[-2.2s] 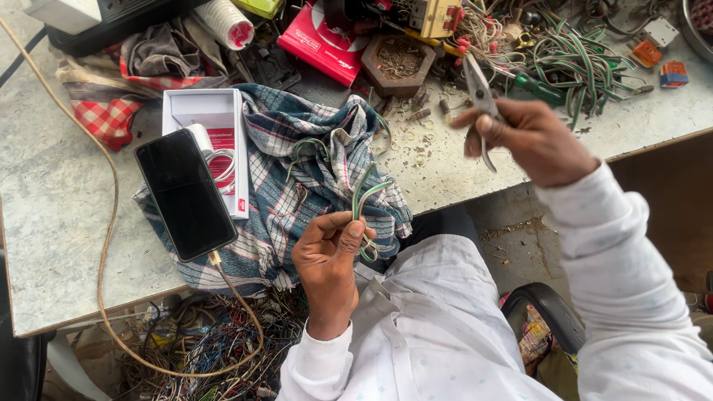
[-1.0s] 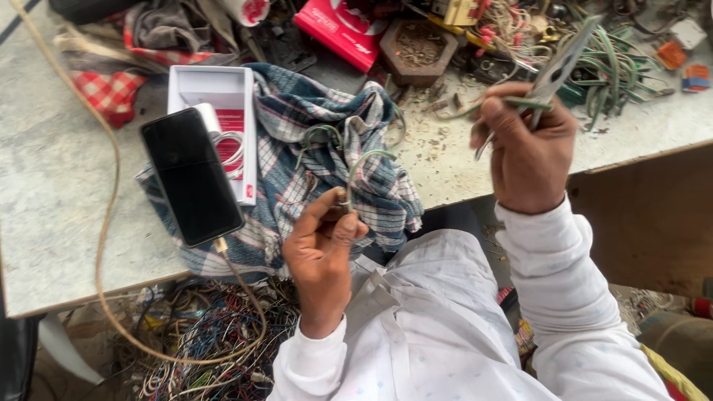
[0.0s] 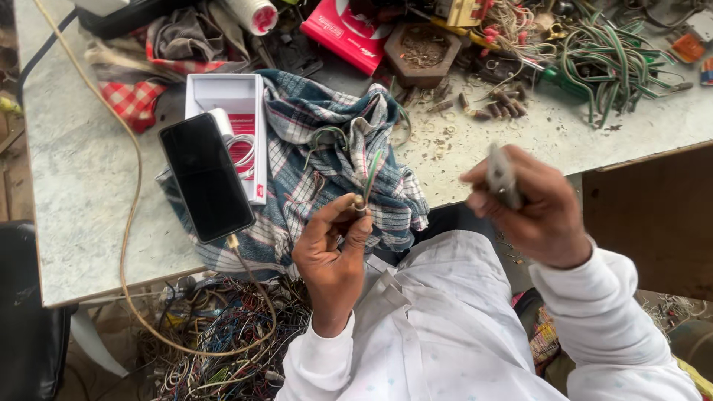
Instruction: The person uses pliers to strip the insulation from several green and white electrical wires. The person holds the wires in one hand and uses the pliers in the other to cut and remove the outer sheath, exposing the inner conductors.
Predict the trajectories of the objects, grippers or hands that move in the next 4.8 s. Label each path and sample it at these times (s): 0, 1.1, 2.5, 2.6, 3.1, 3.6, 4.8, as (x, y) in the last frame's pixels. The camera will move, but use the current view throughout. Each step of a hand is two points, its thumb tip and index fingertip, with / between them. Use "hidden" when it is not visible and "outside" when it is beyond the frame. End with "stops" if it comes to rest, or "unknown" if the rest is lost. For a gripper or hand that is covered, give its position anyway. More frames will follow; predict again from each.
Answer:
metal long-nose pliers: (502, 178) (363, 250) (360, 232) (360, 231) (377, 223) (384, 174) (389, 181)
long green and white wire piece: (370, 180) (299, 231) (352, 248) (355, 252) (292, 215) (330, 220) (331, 214)
small brown bulb holder: (360, 205) (311, 212) (328, 230) (330, 232) (335, 229) (336, 213) (354, 218)
left hand: (368, 221)/(353, 199) (305, 217)/(320, 204) (336, 226)/(319, 217) (340, 235)/(319, 220) (318, 229)/(334, 222) (335, 224)/(333, 195) (356, 227)/(354, 213)
right hand: (471, 201)/(469, 181) (370, 263)/(350, 238) (373, 257)/(360, 224) (377, 254)/(362, 223) (397, 216)/(383, 199) (393, 199)/(387, 193) (370, 221)/(365, 194)

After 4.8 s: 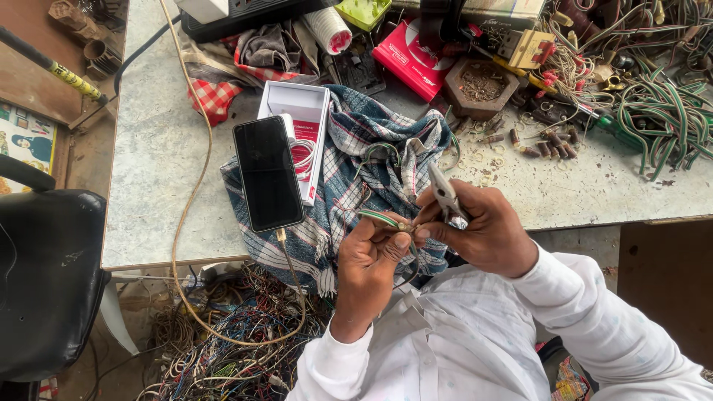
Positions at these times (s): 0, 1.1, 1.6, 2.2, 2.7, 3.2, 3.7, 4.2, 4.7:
metal long-nose pliers: (446, 197) (474, 218) (464, 221) (472, 224) (465, 229) (483, 232) (496, 202) (501, 195) (441, 227)
long green and white wire piece: (384, 221) (429, 275) (420, 265) (408, 262) (413, 267) (417, 262) (423, 278) (429, 271) (386, 285)
small brown bulb holder: (405, 227) (425, 248) (433, 250) (424, 243) (424, 247) (432, 237) (443, 238) (448, 233) (380, 209)
left hand: (406, 236)/(405, 224) (418, 261)/(413, 245) (401, 258)/(388, 252) (418, 254)/(416, 233) (425, 252)/(417, 244) (422, 248)/(419, 235) (436, 253)/(426, 244) (440, 257)/(426, 248) (375, 233)/(386, 228)
right hand: (421, 232)/(420, 207) (443, 262)/(454, 241) (439, 262)/(452, 246) (429, 255)/(436, 232) (424, 264)/(433, 244) (427, 243)/(450, 231) (445, 244)/(465, 222) (448, 242)/(466, 212) (439, 250)/(409, 224)

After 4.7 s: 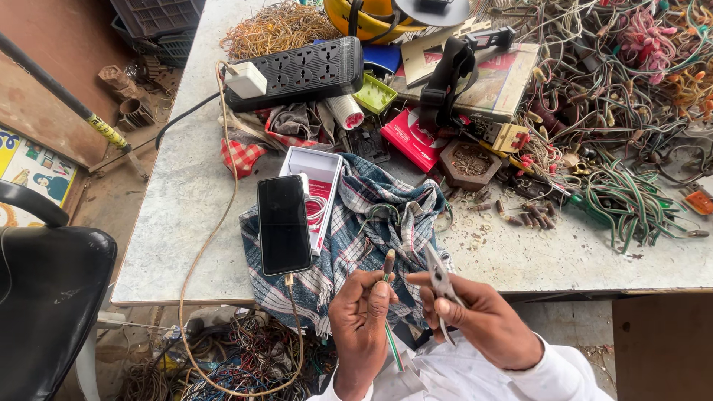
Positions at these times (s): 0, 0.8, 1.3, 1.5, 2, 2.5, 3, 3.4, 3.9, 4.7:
metal long-nose pliers: (441, 284) (427, 280) (424, 291) (428, 293) (444, 271) (548, 209) (502, 256) (649, 217) outside (468, 195)
long green and white wire piece: (390, 334) (395, 331) (412, 342) (415, 343) (428, 286) (419, 269) (452, 288) (532, 228) (658, 193) hidden
small brown bulb holder: (389, 263) (399, 267) (428, 282) (431, 280) (444, 257) hidden hidden hidden hidden hidden
left hand: (383, 284)/(392, 281) (397, 289)/(398, 281) (418, 297)/(417, 289) (421, 297)/(418, 291) (428, 293)/(424, 289) (419, 283)/(423, 278) (450, 298)/(448, 288) (437, 297)/(440, 290) (429, 292)/(430, 282) (429, 286)/(424, 273)
right hand: (439, 304)/(413, 280) (454, 296)/(427, 256) (450, 304)/(423, 256) (446, 306)/(433, 268) (440, 295)/(447, 272) (528, 238)/(529, 239) (469, 277)/(469, 274) (590, 221)/(593, 221) (694, 194)/(704, 202) (461, 220)/(473, 211)

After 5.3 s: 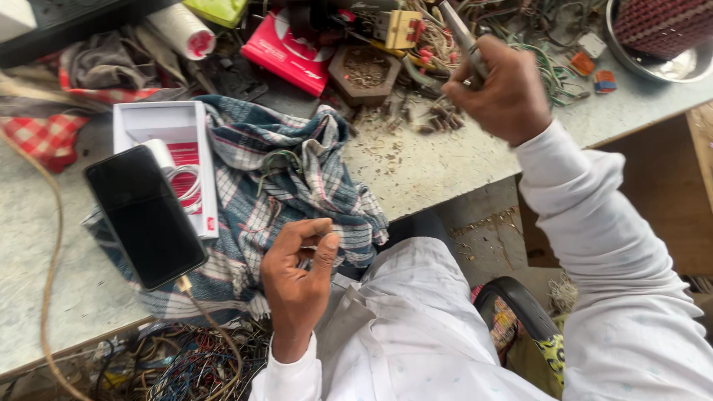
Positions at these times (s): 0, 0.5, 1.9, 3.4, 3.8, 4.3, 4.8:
metal long-nose pliers: (468, 47) (565, 25) outside (411, 243) (424, 197) (377, 228) (359, 252)
curved green and white wire piece: (421, 78) (516, 63) hidden hidden hidden hidden hidden
looped green and white wire piece: (278, 156) (278, 156) (278, 156) (342, 245) (329, 241) (301, 259) (323, 251)
small brown bulb holder: hidden hidden hidden (358, 262) (363, 251) (299, 235) (320, 234)
left hand: (335, 236)/(328, 223) (335, 232)/(328, 223) (355, 244)/(334, 218) (348, 260)/(341, 254) (353, 268)/(346, 268) (297, 259)/(293, 251) (318, 262)/(312, 251)
right hand: (448, 88)/(467, 78) (535, 52)/(554, 49) (510, 43)/(534, 42) (359, 273)/(393, 263) (375, 250)/(402, 234) (372, 258)/(361, 260) (366, 268)/(347, 239)

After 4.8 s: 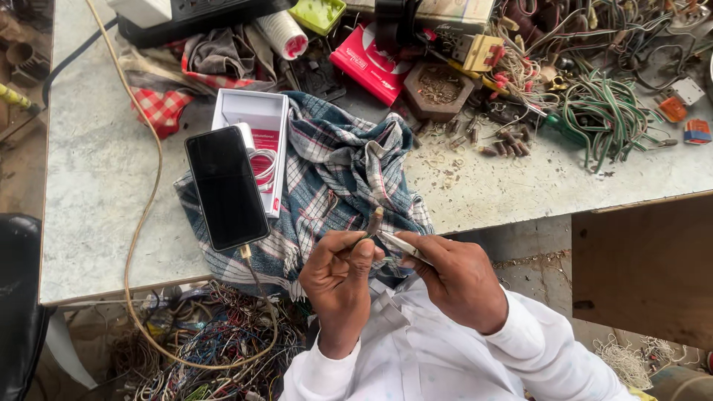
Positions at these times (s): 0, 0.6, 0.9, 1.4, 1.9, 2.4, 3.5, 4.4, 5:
metal long-nose pliers: (405, 246) (405, 243) (405, 245) (406, 248) (428, 213) (489, 171) (478, 193) outside (588, 157)
looped green and white wire piece: (368, 243) (376, 248) (384, 243) (391, 247) (404, 230) (395, 212) (402, 237) (626, 113) hidden
small brown bulb holder: (374, 222) (395, 225) (404, 226) (410, 234) (420, 195) hidden hidden hidden hidden
left hand: (368, 246)/(364, 236) (383, 250)/(382, 240) (392, 250)/(390, 240) (401, 252)/(398, 241) (397, 244)/(388, 233) (386, 233)/(384, 224) (396, 251)/(392, 251) (379, 217)/(370, 218) (373, 208)/(364, 206)
right hand: (409, 262)/(397, 232) (419, 247)/(410, 214) (424, 250)/(412, 214) (421, 257)/(413, 221) (418, 245)/(427, 235) (477, 199)/(471, 205) (437, 215)/(446, 213) (662, 100)/(673, 104) (586, 179)/(623, 175)

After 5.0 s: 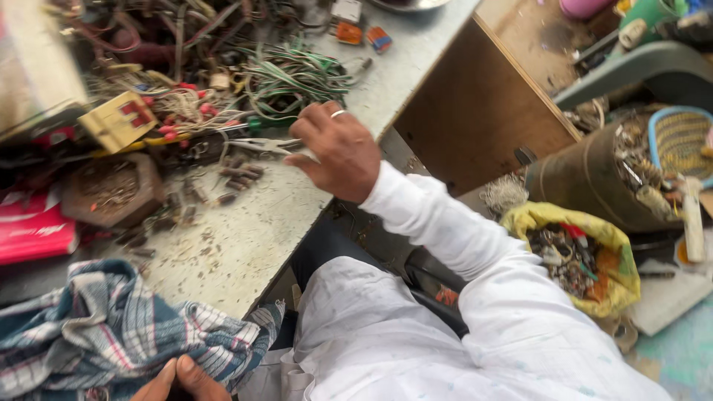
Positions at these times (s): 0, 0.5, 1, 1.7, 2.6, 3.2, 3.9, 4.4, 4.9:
metal long-nose pliers: (273, 146) (244, 138) stops
wooden cabinet door: (474, 111) (454, 81) (404, 88) (396, 91) (368, 117) (368, 117) (368, 117) (368, 117) hidden
keys with black strap: hidden hidden (409, 158) hidden (426, 212) (481, 36) outside stops
left hand: (187, 346)/(176, 358) (274, 300)/(257, 295) (421, 193)/(403, 157) (417, 173)/(407, 135) (397, 200)/(392, 175) (372, 254)/(361, 232) outside outside outside
right hand: (299, 156)/(313, 131) (542, 93)/(538, 104) (441, 122)/(425, 127) (403, 136)/(406, 135) (438, 171)/(432, 181) (520, 0)/outside outside outside (118, 47)/(93, 26)

